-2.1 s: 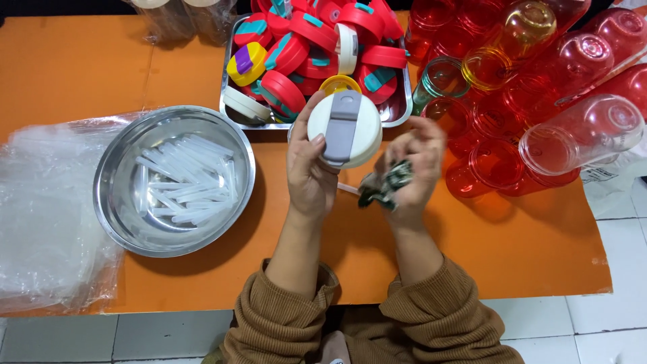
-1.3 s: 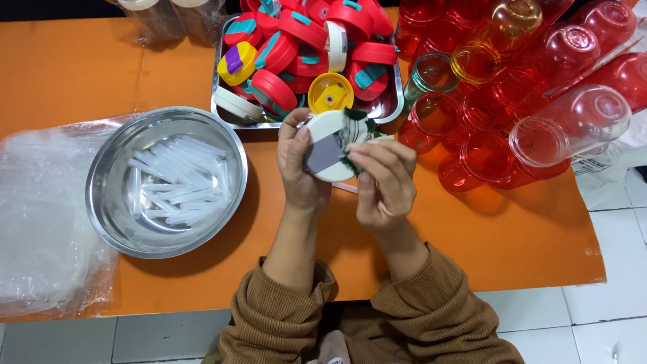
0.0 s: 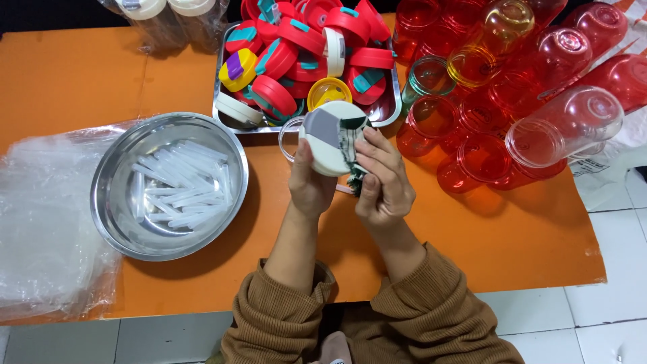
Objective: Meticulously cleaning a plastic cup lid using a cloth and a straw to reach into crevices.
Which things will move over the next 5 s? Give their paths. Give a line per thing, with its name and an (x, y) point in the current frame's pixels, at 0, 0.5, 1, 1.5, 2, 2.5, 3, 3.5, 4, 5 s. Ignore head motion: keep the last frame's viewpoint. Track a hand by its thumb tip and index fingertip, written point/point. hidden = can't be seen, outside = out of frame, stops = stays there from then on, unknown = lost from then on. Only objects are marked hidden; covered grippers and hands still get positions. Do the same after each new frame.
white cup lid with grey flip tab: (333, 138) (319, 137) (323, 141) (329, 142) (347, 149) (325, 138) (326, 143) (341, 143) (333, 143) (334, 144)
green and white patterned cloth: (353, 152) (341, 149) (347, 158) (349, 161) (381, 158) (351, 160) (351, 166) (375, 155) (369, 159) (375, 187)
left hand: (303, 141)/(328, 110) (278, 127)/(311, 94) (348, 147)/(347, 128) (351, 145)/(355, 127) (362, 154)/(370, 138) (322, 146)/(336, 108) (295, 135)/(326, 108) (309, 133)/(347, 120) (296, 126)/(343, 122) (310, 129)/(339, 121)
right hand: (369, 173)/(356, 154) (334, 173)/(338, 151) (348, 170)/(341, 150) (359, 161)/(343, 151) (386, 154)/(388, 136) (335, 172)/(338, 156) (338, 179)/(331, 165) (354, 174)/(358, 164) (359, 164)/(354, 147) (400, 187)/(374, 171)

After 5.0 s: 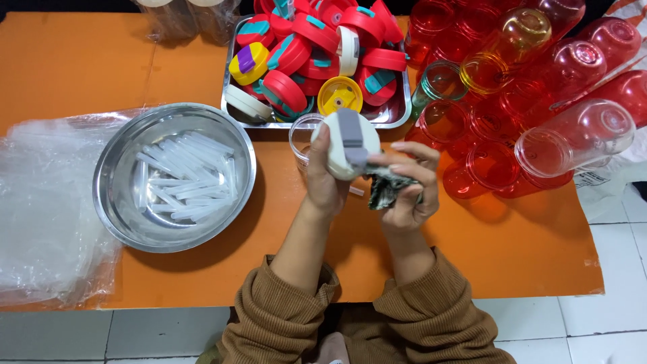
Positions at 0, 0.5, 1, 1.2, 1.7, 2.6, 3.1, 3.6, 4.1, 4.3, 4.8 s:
white cup lid with grey flip tab: (347, 144) (351, 144) (360, 146) (353, 146) (351, 145) (341, 147) (339, 149) (359, 144) (352, 129) (352, 126) (356, 136)
green and white patterned cloth: (389, 188) (360, 199) (368, 200) (363, 201) (363, 201) (377, 159) (374, 156) (396, 150) (360, 172) (360, 172) (386, 171)
left hand: (324, 127)/(352, 120) (344, 157)/(337, 108) (372, 167)/(350, 104) (364, 160)/(345, 105) (354, 159)/(343, 110) (307, 125)/(325, 110) (304, 131)/(329, 113) (316, 127)/(339, 114) (341, 162)/(331, 95) (361, 175)/(333, 92) (345, 176)/(335, 96)
right hand: (415, 189)/(388, 172) (382, 172)/(350, 173) (395, 168)/(358, 179) (375, 167)/(356, 181) (361, 175)/(352, 175) (369, 170)/(375, 160) (368, 172)/(370, 156) (397, 162)/(398, 141) (354, 185)/(349, 179) (354, 184)/(351, 178) (383, 185)/(387, 163)

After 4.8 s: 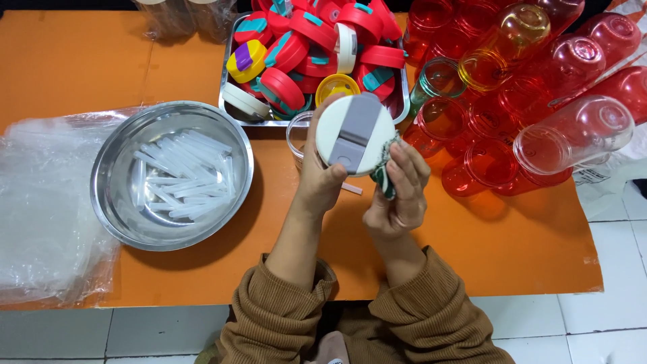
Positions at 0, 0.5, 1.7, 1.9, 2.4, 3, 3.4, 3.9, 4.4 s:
white cup lid with grey flip tab: (355, 134) (335, 124) (344, 130) (341, 139) (342, 136) (354, 131) (349, 133) (354, 133) (339, 142)
green and white patterned cloth: (385, 170) (339, 172) (346, 176) (363, 173) (362, 174) (380, 159) (356, 178) (369, 176) (356, 179)
left hand: (344, 175)/(334, 95) (293, 134)/(325, 104) (339, 158)/(327, 107) (302, 146)/(343, 105) (303, 153)/(330, 101) (315, 141)/(337, 102) (334, 162)/(340, 102) (344, 170)/(337, 106) (301, 141)/(344, 102)
right hand: (383, 184)/(386, 162) (341, 196)/(331, 178) (361, 187)/(337, 174) (370, 181)/(360, 168) (360, 180)/(361, 169) (384, 166)/(393, 144) (364, 187)/(349, 175) (375, 181)/(370, 163) (367, 187)/(350, 171)

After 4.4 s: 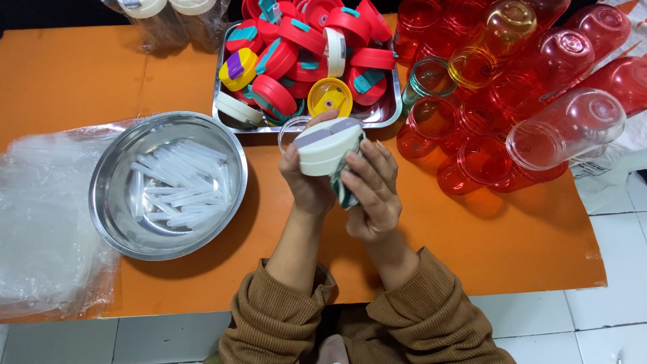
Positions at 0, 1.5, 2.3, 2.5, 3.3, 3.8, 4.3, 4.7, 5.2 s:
white cup lid with grey flip tab: (329, 146) (339, 139) (339, 136) (362, 159) (368, 165) (365, 166) (373, 168) (368, 168) (342, 148)
green and white patterned cloth: (346, 182) (362, 166) (413, 155) (385, 151) (376, 154) (367, 153) (368, 158) (367, 163) (364, 163)
left hand: (290, 147)/(333, 106) (289, 132)/(342, 107) (293, 120)/(350, 120) (327, 131)/(378, 154) (343, 131)/(384, 154) (342, 140)/(375, 163) (354, 139)/(384, 164) (347, 140)/(383, 161) (311, 120)/(352, 114)
right hand: (357, 189)/(339, 174) (372, 177)/(374, 153) (425, 167)/(444, 159) (386, 160)/(388, 155) (384, 161)/(404, 153) (378, 174)/(361, 157) (379, 171)/(362, 152) (375, 171)/(364, 152) (362, 164)/(360, 156)

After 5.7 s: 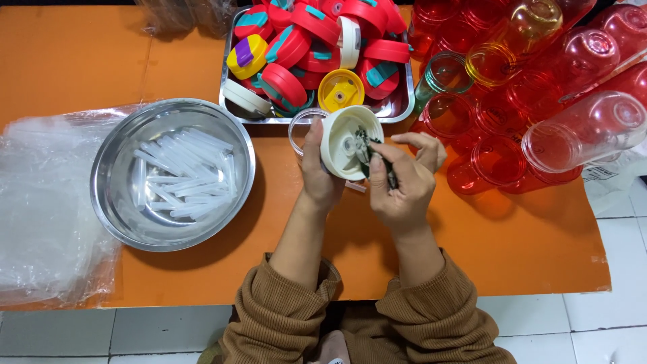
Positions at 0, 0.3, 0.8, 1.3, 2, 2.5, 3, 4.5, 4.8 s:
white cup lid with grey flip tab: (352, 143) (349, 141) (351, 142) (365, 150) (357, 147) (352, 137) (361, 135) (359, 143) (362, 142)
green and white patterned cloth: (373, 159) (361, 169) (369, 168) (381, 168) (386, 162) (359, 182) (377, 180) (389, 161) (386, 164)
left hand: (319, 115)/(356, 116) (307, 118)/(351, 114) (321, 115)/(355, 118) (333, 144)/(370, 104) (317, 133)/(358, 102) (300, 117)/(348, 98) (326, 127)/(364, 106) (319, 150)/(348, 100) (316, 138)/(361, 108)
right hand: (376, 155)/(373, 147) (354, 171)/(354, 164) (358, 162)/(358, 163) (378, 176)/(373, 172) (377, 168)/(376, 159) (345, 172)/(354, 169) (363, 182)/(368, 163) (381, 160)/(374, 154) (376, 166)/(372, 152)

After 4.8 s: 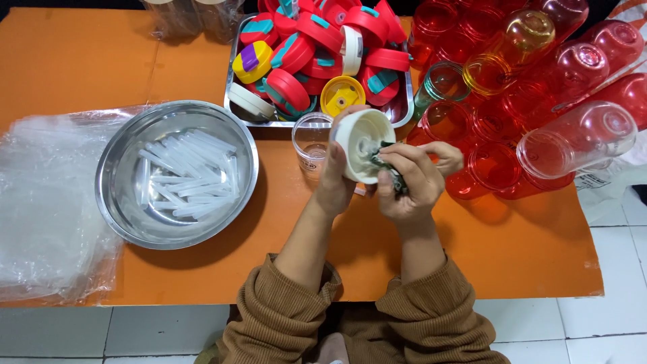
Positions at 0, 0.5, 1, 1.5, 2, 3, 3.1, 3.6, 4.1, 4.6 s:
white cup lid with grey flip tab: (365, 146) (365, 139) (367, 153) (358, 146) (365, 144) (342, 140) (341, 143) (336, 145) (367, 172) (362, 171)
green and white patterned cloth: (389, 167) (384, 180) (389, 155) (377, 163) (382, 178) (357, 162) (357, 163) (353, 169) (391, 157) (388, 156)
left hand: (322, 140)/(364, 113) (365, 147)/(369, 112) (351, 142)/(374, 116) (348, 142)/(357, 107) (363, 169)/(361, 104) (296, 128)/(336, 112) (297, 128)/(332, 112) (296, 127)/(330, 122) (351, 128)/(378, 148) (342, 130)/(377, 144)
right hand: (380, 168)/(375, 155) (368, 177)/(374, 165) (404, 156)/(382, 149) (392, 162)/(368, 155) (385, 184)/(368, 173) (382, 167)/(357, 163) (379, 165)/(355, 166) (372, 170)/(351, 178) (409, 155)/(389, 158) (405, 160)/(386, 163)

